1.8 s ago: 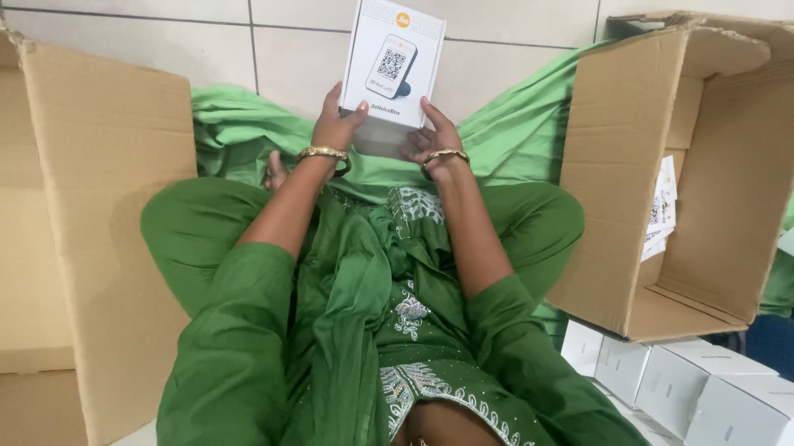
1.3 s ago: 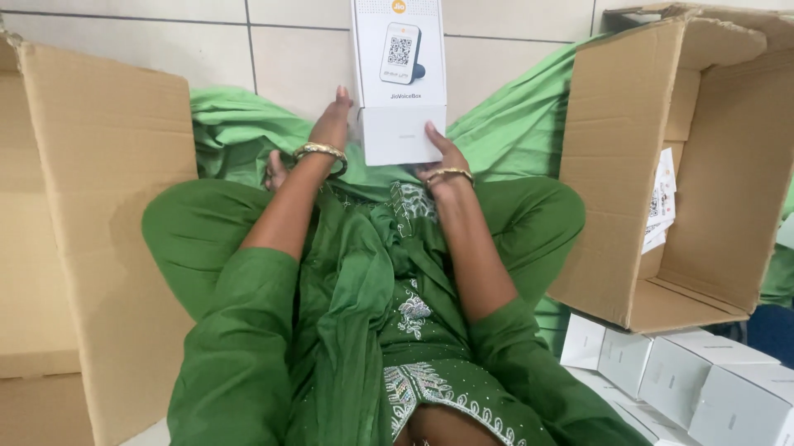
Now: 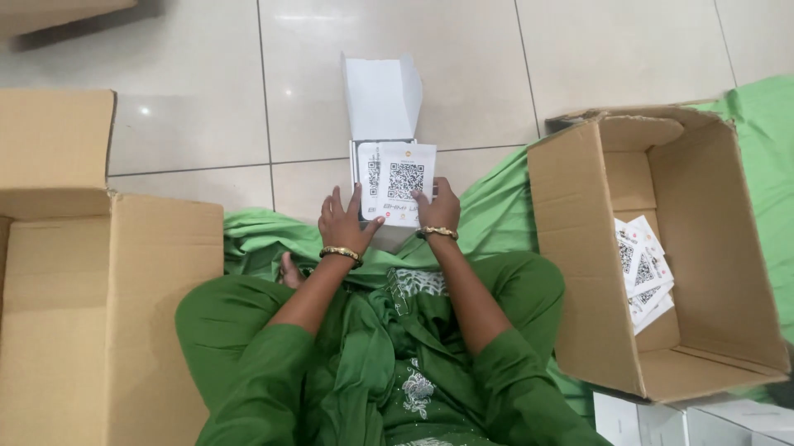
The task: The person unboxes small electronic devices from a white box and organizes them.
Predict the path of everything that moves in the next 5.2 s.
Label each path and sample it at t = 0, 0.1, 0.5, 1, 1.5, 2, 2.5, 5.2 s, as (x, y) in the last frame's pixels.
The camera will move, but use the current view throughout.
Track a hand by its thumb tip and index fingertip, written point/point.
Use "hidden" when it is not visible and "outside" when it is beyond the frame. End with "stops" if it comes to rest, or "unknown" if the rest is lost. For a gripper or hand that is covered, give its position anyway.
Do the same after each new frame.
white JioVoiceBox product box: (382, 167) (382, 167) (382, 167) (382, 167) (382, 167) (382, 167) (394, 172) (362, 176)
white QR code card: (406, 183) (424, 187) (614, 215) (680, 271) (632, 268) stops
plastic-wrapped QR speaker device: (370, 173) (370, 173) (370, 173) (370, 173) (370, 173) (370, 173) (395, 180) hidden
large open cardboard carton: (81, 316) (81, 316) (81, 316) (81, 316) (81, 316) (81, 316) (81, 316) (15, 394)
left hand: (384, 222)/(360, 184) (394, 217)/(372, 184) (574, 238)/(566, 198) (622, 279)/(639, 245) (488, 227)/(498, 197) (389, 222)/(363, 179) (382, 227)/(363, 179) unknown
right hand: (413, 192)/(430, 184) (436, 196)/(447, 187) (619, 237)/(651, 217) (686, 289)/(715, 279) (653, 270)/(688, 259) (420, 186)/(427, 165) (392, 156)/(418, 148) (98, 359)/(107, 307)

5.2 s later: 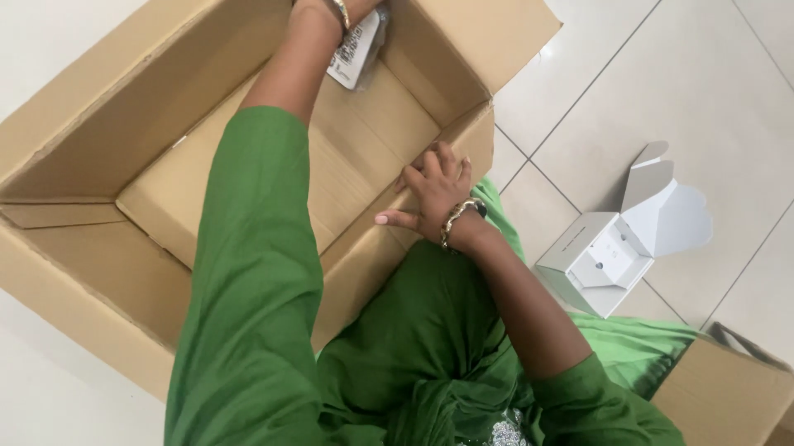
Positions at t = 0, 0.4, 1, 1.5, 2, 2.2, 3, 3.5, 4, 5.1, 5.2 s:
white JioVoiceBox product box: (602, 256) (602, 256) (602, 256) (602, 256) (617, 296) (615, 299) (612, 295) (588, 291) (596, 267) (607, 267) (608, 262)
large open cardboard carton: (261, 167) (271, 163) (250, 184) stops
right hand: (379, 224)/(406, 187) (382, 222)/(409, 185) (554, 256)/(553, 231) (697, 306)/(638, 277) (703, 314)/(678, 282) (662, 326)/(690, 289) (628, 313)/(663, 293) (596, 304)/(620, 288) (583, 322)/(575, 307) (572, 316)/(646, 290) (577, 312)/(638, 290)

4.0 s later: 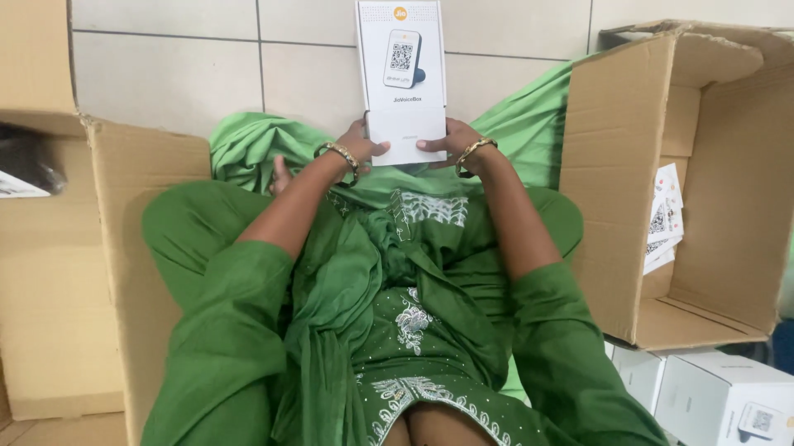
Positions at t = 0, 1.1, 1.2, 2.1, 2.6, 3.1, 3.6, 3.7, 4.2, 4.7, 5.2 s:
white JioVoiceBox product box: (403, 77) (397, 73) (400, 66) (626, 169) (750, 422) (755, 408) stops
large open cardboard carton: (68, 266) (68, 266) (68, 266) (68, 266) (68, 266) (68, 266) (68, 266) (68, 266) (66, 285) (47, 281) (42, 290)
left hand: (389, 145)/(366, 122) (360, 138)/(368, 67) (355, 131)/(369, 72) (577, 207)/(652, 189) (718, 389)/outside (680, 389)/(775, 379) (442, 266)/(450, 230) (296, 267)/(287, 240) (139, 274)/(119, 252) stops
right hand: (419, 146)/(420, 132) (419, 144)/(436, 63) (423, 135)/(436, 67) (625, 262)/(726, 250) outside outside (651, 230)/(681, 226) (654, 219)/(688, 218) (237, 181)/(232, 146) (305, 139)/(308, 116) (96, 160)/(59, 121)

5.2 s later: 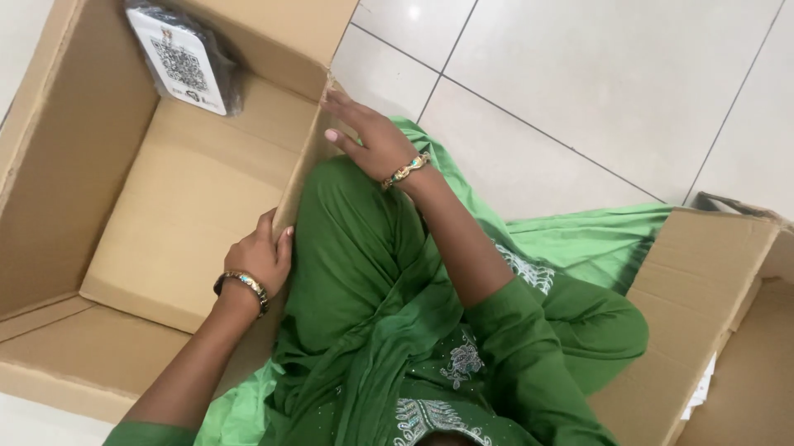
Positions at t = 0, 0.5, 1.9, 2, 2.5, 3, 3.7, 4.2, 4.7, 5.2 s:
white JioVoiceBox product box: hidden hidden (537, 192) (537, 184) (541, 181) (550, 185) (597, 169) (548, 182) stops
white QR code card: hidden hidden hidden hidden hidden hidden (579, 178) (579, 178) (567, 200) outside
large open cardboard carton: (180, 204) (177, 203) (234, 198) stops
left hand: (287, 230)/(273, 208) (290, 236)/(278, 212) (515, 197)/(495, 158) (513, 193)/(478, 168) (512, 186)/(490, 168) (532, 188)/(492, 203) (518, 172)/(509, 170) (518, 193)/(520, 153) (523, 230)/(524, 165) (727, 362)/(775, 318)
right hand: (328, 134)/(322, 94) (328, 82)/(321, 48) (548, 215)/(583, 203) (552, 205)/(575, 204) (544, 212)/(559, 207) (556, 216)/(551, 220) (654, 198)/(651, 187) (545, 196)/(585, 184) (554, 229)/(574, 225) (777, 391)/outside

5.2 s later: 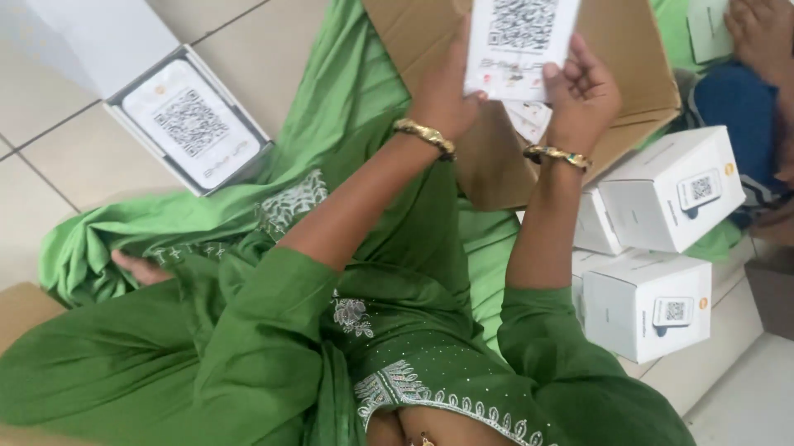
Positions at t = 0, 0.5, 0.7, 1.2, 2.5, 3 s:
white JioVoiceBox product box: (186, 118) (186, 118) (186, 118) (201, 126) (75, 179) (75, 179)
white QR code card: (521, 35) (530, 80) (530, 80) (530, 80) hidden hidden
plastic-wrapped QR speaker device: (192, 123) (192, 123) (192, 123) (220, 126) outside outside
left hand: (477, 91)/(455, 12) (367, 128)/(361, 89) (240, 176)/(195, 135) (239, 191)/(153, 137) outside outside
right hand: (538, 66)/(564, 36) (531, 75)/(545, 57) (321, 73)/(322, 56) (183, 86)/(211, 64) outside (92, 232)/(75, 210)

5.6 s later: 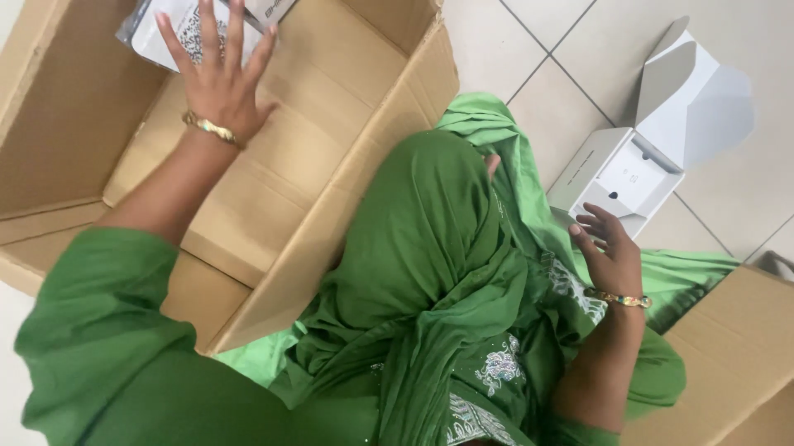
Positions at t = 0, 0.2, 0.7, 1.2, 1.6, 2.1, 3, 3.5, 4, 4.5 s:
white JioVoiceBox product box: (623, 176) (623, 176) (623, 176) (623, 176) (623, 176) (654, 238) (650, 243) (646, 242) (617, 251) (606, 190)
plastic-wrapped QR speaker device: (186, 35) (197, 24) (195, 30) (278, 37) hidden hidden hidden hidden hidden hidden
left hand: (278, 78)/(254, 20) (243, 69)/(263, 45) (198, 45)/(135, 32) outside (647, 118)/(626, 118) (617, 232)/(669, 167) (592, 224)/(657, 190) (594, 223)/(648, 183) (562, 214)/(633, 206) (562, 199)/(550, 169)
right hand: (573, 229)/(589, 206) (571, 229)/(586, 206) (586, 232)/(624, 219) (637, 244)/(657, 239) (763, 220)/(691, 194) (690, 270)/(714, 233) (665, 258)/(715, 243) (664, 261)/(710, 245) (642, 302)/(655, 250) (602, 246)/(618, 226)

